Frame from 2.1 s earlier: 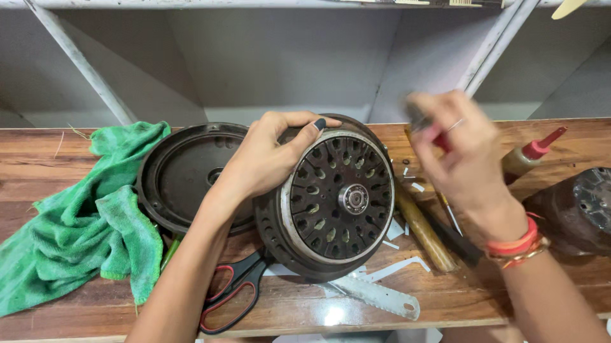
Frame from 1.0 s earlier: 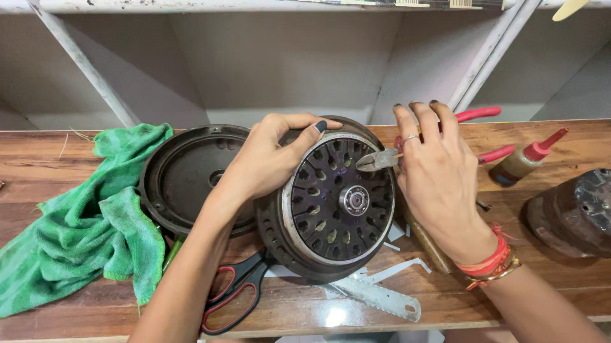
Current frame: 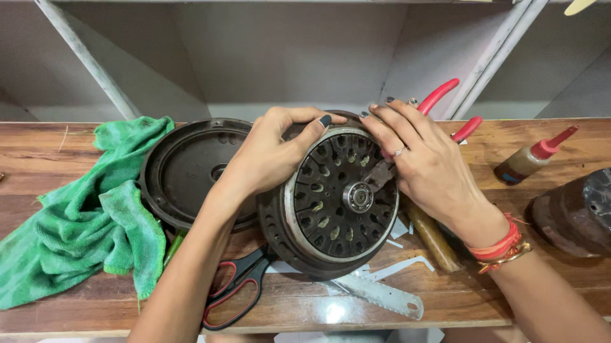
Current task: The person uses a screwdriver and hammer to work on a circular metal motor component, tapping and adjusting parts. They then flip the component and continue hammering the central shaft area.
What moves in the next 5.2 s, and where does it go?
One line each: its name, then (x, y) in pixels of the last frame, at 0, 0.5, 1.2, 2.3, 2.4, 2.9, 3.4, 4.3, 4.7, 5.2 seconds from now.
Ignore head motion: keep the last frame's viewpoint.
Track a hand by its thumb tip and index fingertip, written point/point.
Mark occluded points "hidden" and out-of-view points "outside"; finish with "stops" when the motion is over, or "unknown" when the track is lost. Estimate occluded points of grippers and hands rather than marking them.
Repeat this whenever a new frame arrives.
round fan motor assembly: (330, 195) (329, 196) (331, 196) (330, 195) (329, 195) (331, 196) (332, 195) (333, 182) (356, 150) (354, 151)
red-handled pliers: (418, 146) (418, 146) (417, 150) (417, 146) (432, 129) (414, 153) (430, 150) (446, 217) stops
left hand: (326, 123)/(341, 118) (325, 125)/(338, 119) (328, 125)/(340, 119) (325, 123)/(339, 119) (325, 123)/(339, 118) (327, 123)/(341, 119) (341, 149)/(330, 89) (309, 184)/(313, 121) (323, 179)/(333, 101) (334, 167)/(338, 114)
right hand: (399, 161)/(369, 116) (403, 158)/(376, 114) (405, 167)/(369, 127) (405, 146)/(392, 119) (429, 124)/(421, 91) (394, 154)/(380, 107) (435, 149)/(430, 142) (374, 207)/(363, 138) (383, 182)/(400, 114) (463, 101)/(447, 94)

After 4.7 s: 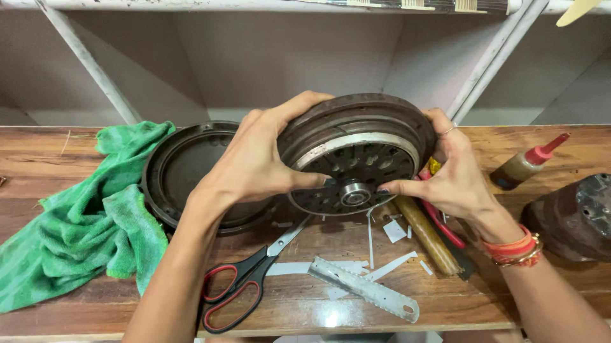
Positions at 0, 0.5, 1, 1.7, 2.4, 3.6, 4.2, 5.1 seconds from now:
round fan motor assembly: (355, 155) (354, 157) (353, 152) (348, 151) (347, 148) (345, 148) (351, 152) (351, 149)
wooden-handled hammer: (420, 222) (420, 222) (422, 224) (448, 199) (438, 162) (439, 162) stops
left hand: (323, 183)/(334, 108) (334, 172)/(339, 121) (334, 164)/(331, 112) (332, 164)/(329, 112) (332, 159)/(327, 108) (306, 99)/(296, 121) (320, 106)/(323, 111) (317, 101)/(318, 107)
right hand: (382, 186)/(398, 120) (459, 108)/(443, 101) (399, 204)/(425, 196) (409, 169)/(411, 170) (426, 162)/(422, 146) (417, 161)/(416, 141) (433, 160)/(430, 140) (425, 161)/(422, 145)

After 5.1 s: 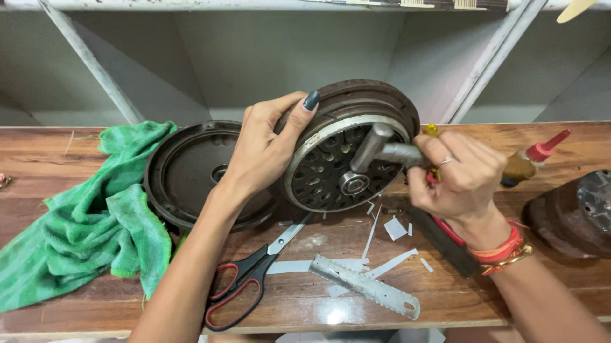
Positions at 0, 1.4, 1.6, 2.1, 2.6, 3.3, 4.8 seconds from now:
round fan motor assembly: (349, 147) (341, 146) (343, 145) (345, 147) (348, 147) (338, 148) (338, 175)
wooden-handled hammer: (439, 159) (396, 194) (401, 187) (402, 195) (402, 198) (430, 167) (427, 172)
left hand: (315, 99)/(317, 105) (304, 97)/(308, 103) (306, 96)/(308, 102) (308, 98)/(308, 106) (310, 96)/(308, 108) (299, 95)/(303, 109) (305, 105)/(302, 118)
right hand: (424, 159)/(421, 143) (373, 205)/(379, 198) (380, 201)/(385, 188) (375, 215)/(376, 199) (379, 219)/(379, 202) (412, 166)/(413, 161) (402, 180)/(403, 166)

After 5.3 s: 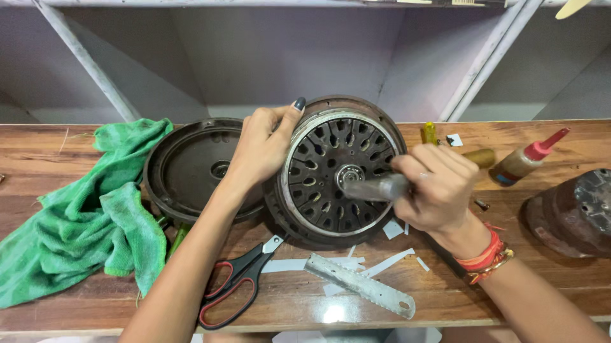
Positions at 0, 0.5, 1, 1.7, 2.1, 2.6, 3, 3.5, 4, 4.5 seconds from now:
wooden-handled hammer: (422, 176) (423, 179) (428, 175) (425, 173) (461, 135) (444, 168) (453, 191) (442, 197) stops
serrated metal blade: (362, 286) (362, 286) (362, 286) (362, 286) (362, 286) (362, 286) (362, 286) (362, 286) (362, 286) (350, 284)
dark gray sandpaper roll: (443, 254) (443, 254) (443, 254) (443, 254) (443, 254) (443, 254) (443, 254) (421, 233) (442, 214) (437, 215)
right hand: (399, 174)/(400, 167) (398, 179)/(399, 166) (401, 180)/(402, 167) (404, 169)/(407, 163) (452, 125)/(459, 134) (431, 160)/(433, 146) (426, 144)/(423, 134) (421, 233)/(424, 216) (436, 199)/(442, 194) outside/(374, 290)

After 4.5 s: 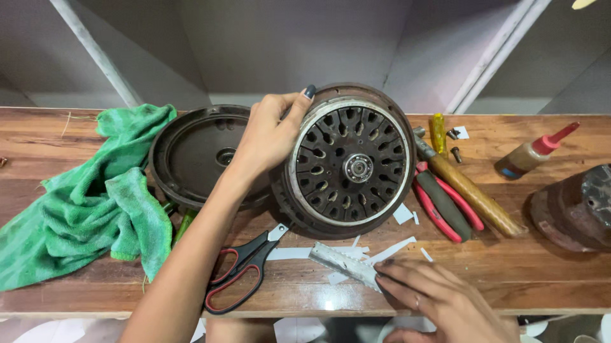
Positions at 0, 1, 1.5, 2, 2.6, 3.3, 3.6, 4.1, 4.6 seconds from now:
serrated metal blade: (355, 271) (434, 214) (484, 178) (378, 174) (376, 176) (375, 175) (381, 183) (402, 184) (448, 197)
left hand: (309, 90)/(310, 99) (310, 90)/(309, 96) (306, 90)/(309, 98) (324, 106)/(321, 86) stops
right hand: (391, 334)/(379, 278) (474, 342)/(466, 326) (540, 231)/(562, 214) (404, 210)/(397, 178) (393, 219)/(392, 188) (377, 214)/(389, 183) (394, 189)/(403, 172) (418, 194)/(420, 176) (457, 200)/(478, 185)

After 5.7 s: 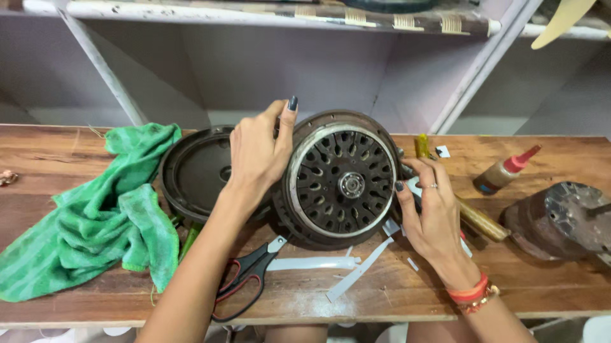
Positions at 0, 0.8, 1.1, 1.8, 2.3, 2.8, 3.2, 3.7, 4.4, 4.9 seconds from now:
round fan motor assembly: (337, 180) (337, 178) (338, 179) (339, 178) (341, 178) (341, 177) (351, 162) (263, 141) (233, 171) (237, 173)
dark round motor cover: (221, 175) (221, 175) (221, 175) (230, 171) (236, 189) (235, 173) stops
left hand: (291, 102)/(289, 104) (284, 99)/(280, 102) (206, 156)/(181, 133) (187, 185)/(165, 143) (195, 165)/(183, 147) (310, 191)/(292, 155) (312, 186)/(304, 143) (216, 136)/(212, 97) (192, 169)/(188, 128) (196, 170)/(191, 134)
right hand: (400, 182)/(407, 159) (397, 185)/(406, 158) (389, 184)/(406, 143) (377, 161)/(368, 154) (378, 161)/(370, 148) (382, 190)/(373, 149) (391, 184)/(387, 129) (321, 171)/(323, 132) (280, 190)/(264, 182) (277, 191)/(257, 181)

